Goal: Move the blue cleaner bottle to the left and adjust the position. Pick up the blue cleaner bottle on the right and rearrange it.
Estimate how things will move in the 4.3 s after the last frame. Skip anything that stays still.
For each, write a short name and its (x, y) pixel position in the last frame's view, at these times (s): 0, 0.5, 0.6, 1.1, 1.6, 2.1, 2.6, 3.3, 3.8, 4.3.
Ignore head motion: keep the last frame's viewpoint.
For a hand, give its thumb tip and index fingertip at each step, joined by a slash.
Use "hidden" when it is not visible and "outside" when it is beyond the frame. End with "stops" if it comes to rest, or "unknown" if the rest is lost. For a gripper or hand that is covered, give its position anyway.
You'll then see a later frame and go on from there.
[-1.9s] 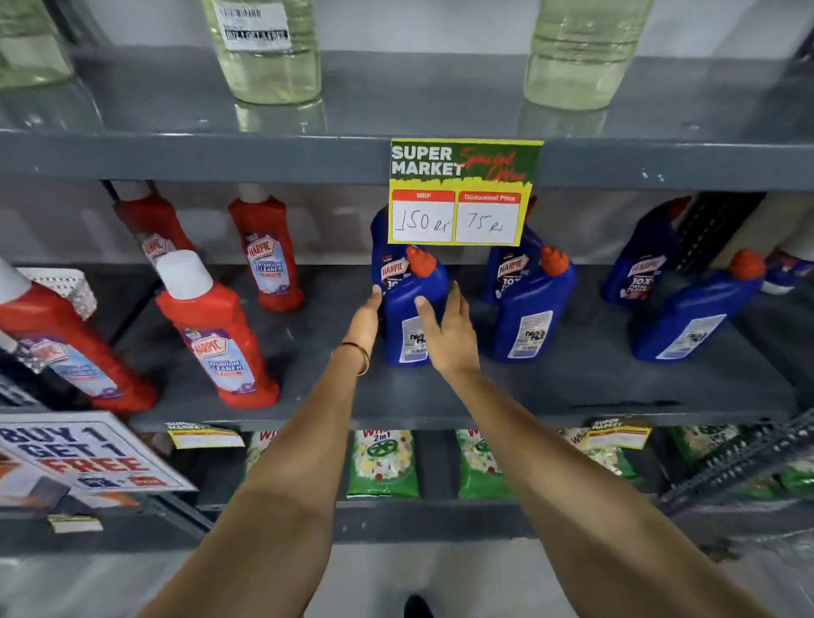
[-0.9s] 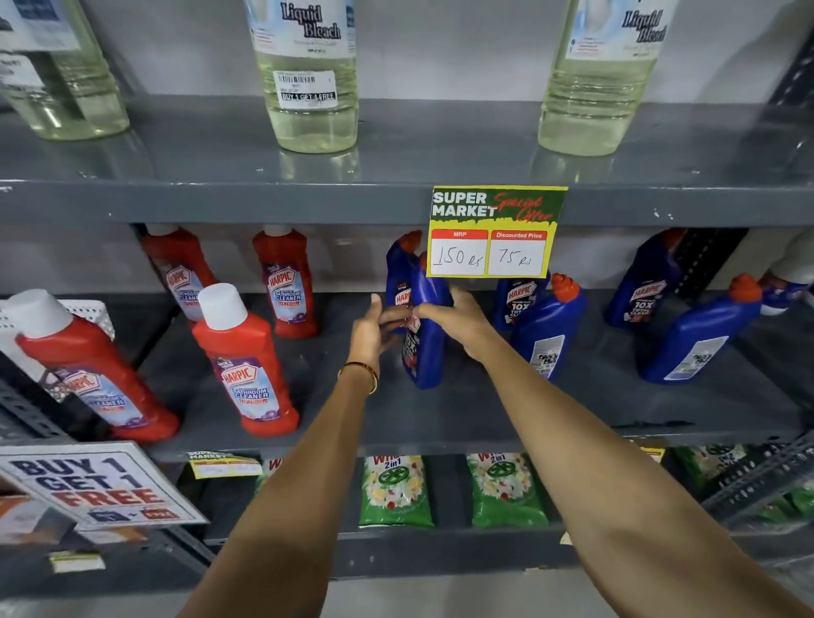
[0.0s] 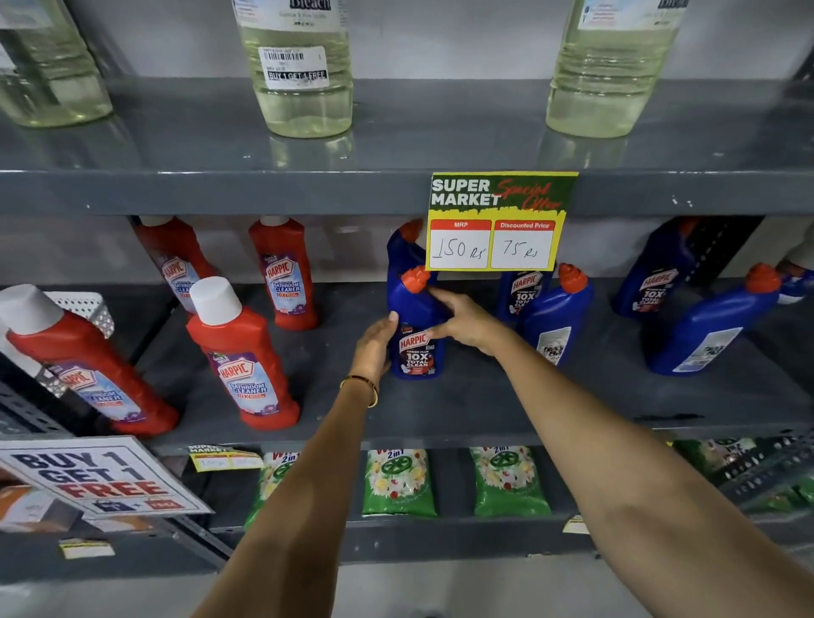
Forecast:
blue Harpic cleaner bottle: (555, 319) (555, 319) (555, 319) (561, 319) (583, 311) (562, 332) (552, 324) (545, 323) stops
blue Harpic cleaner bottle: (712, 326) (712, 326) (712, 326) (712, 326) (712, 326) (712, 326) (712, 326) (712, 326) (710, 318) (725, 294)
left hand: (397, 314)/(401, 321) (454, 332)/(462, 346) (479, 331)/(484, 342) (521, 301)/(543, 319) (523, 297)/(546, 310) (548, 337)/(532, 319) (540, 333)/(519, 326) (669, 340)/(636, 335) (697, 304)/(695, 314) (731, 307)/(712, 297)
right hand: (422, 337)/(421, 289) (530, 349)/(539, 348) (544, 359)/(557, 360) (544, 330)/(547, 328) (543, 299)/(541, 297) (560, 327)/(545, 295) (559, 325)/(548, 283) (746, 327)/(746, 326) (745, 291)/(719, 302) (722, 262)/(710, 263)

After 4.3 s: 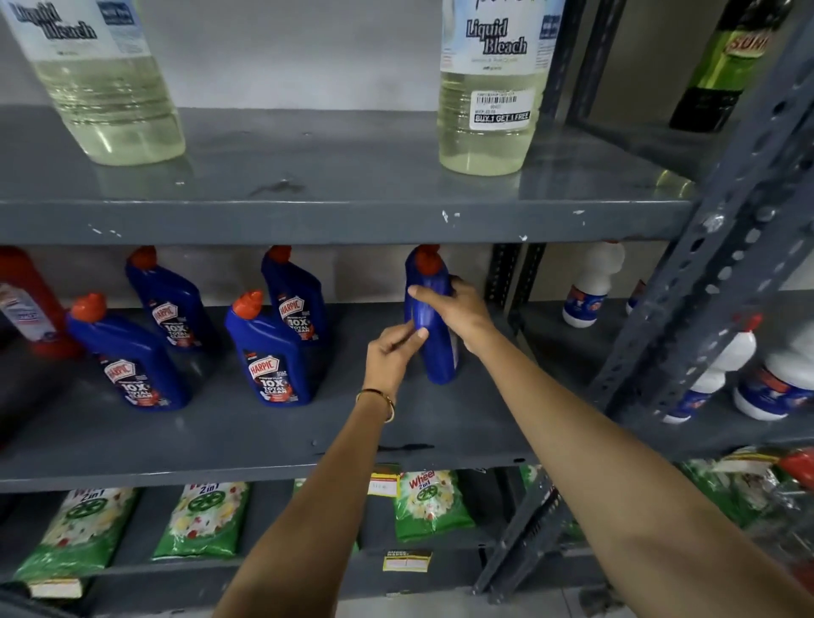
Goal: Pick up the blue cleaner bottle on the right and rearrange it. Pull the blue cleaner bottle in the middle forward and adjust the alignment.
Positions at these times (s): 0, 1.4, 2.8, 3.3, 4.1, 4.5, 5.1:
blue Harpic cleaner bottle: (268, 353) (268, 353) (268, 353) (268, 353) (268, 353) (268, 353) (264, 376)
blue Harpic cleaner bottle: (434, 321) (435, 345) (446, 387) stops
left hand: (426, 334)/(423, 324) (402, 347)/(420, 359) (410, 394)/(423, 406) (400, 394)/(415, 413) (200, 401)/(226, 404) (208, 353)/(228, 360) (220, 384)/(255, 384)
right hand: (411, 289)/(424, 289) (471, 353)/(459, 372) (483, 396)/(461, 398) (488, 397)/(473, 408) (328, 399)/(343, 412) (308, 357)/(313, 371) (306, 381)/(298, 390)

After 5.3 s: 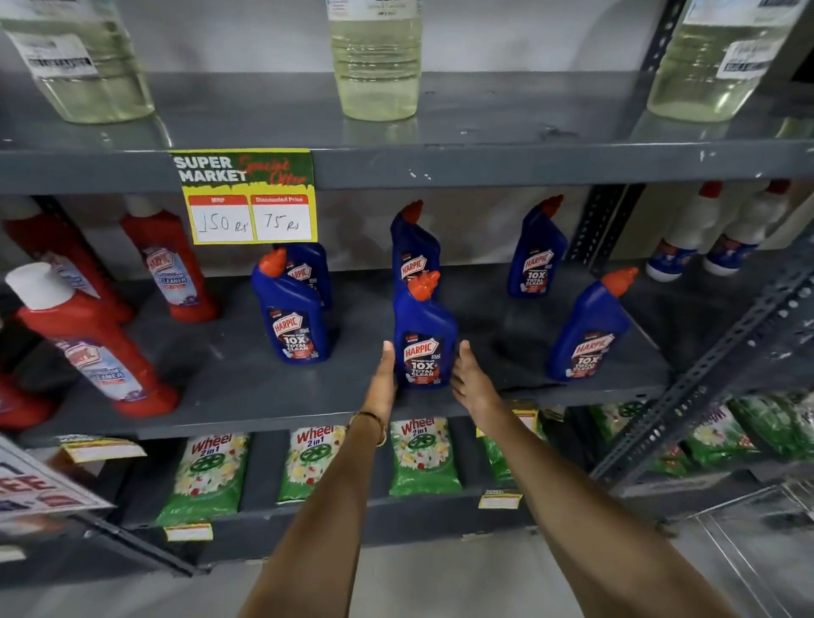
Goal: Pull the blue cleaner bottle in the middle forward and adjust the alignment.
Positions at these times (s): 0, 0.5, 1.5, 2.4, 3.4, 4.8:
blue Harpic cleaner bottle: (290, 311) (290, 311) (290, 311) (290, 311) (282, 345) (279, 346)
left hand: (395, 342)/(417, 345) (398, 346)/(412, 351) (339, 352)/(346, 358) (234, 318)/(259, 335) (240, 356)/(278, 360) (254, 382)/(257, 384)
right hand: (461, 342)/(442, 352) (462, 344)/(440, 355) (467, 354)/(459, 365) (329, 314)/(338, 337) (321, 348)/(326, 363) (309, 369)/(322, 376)

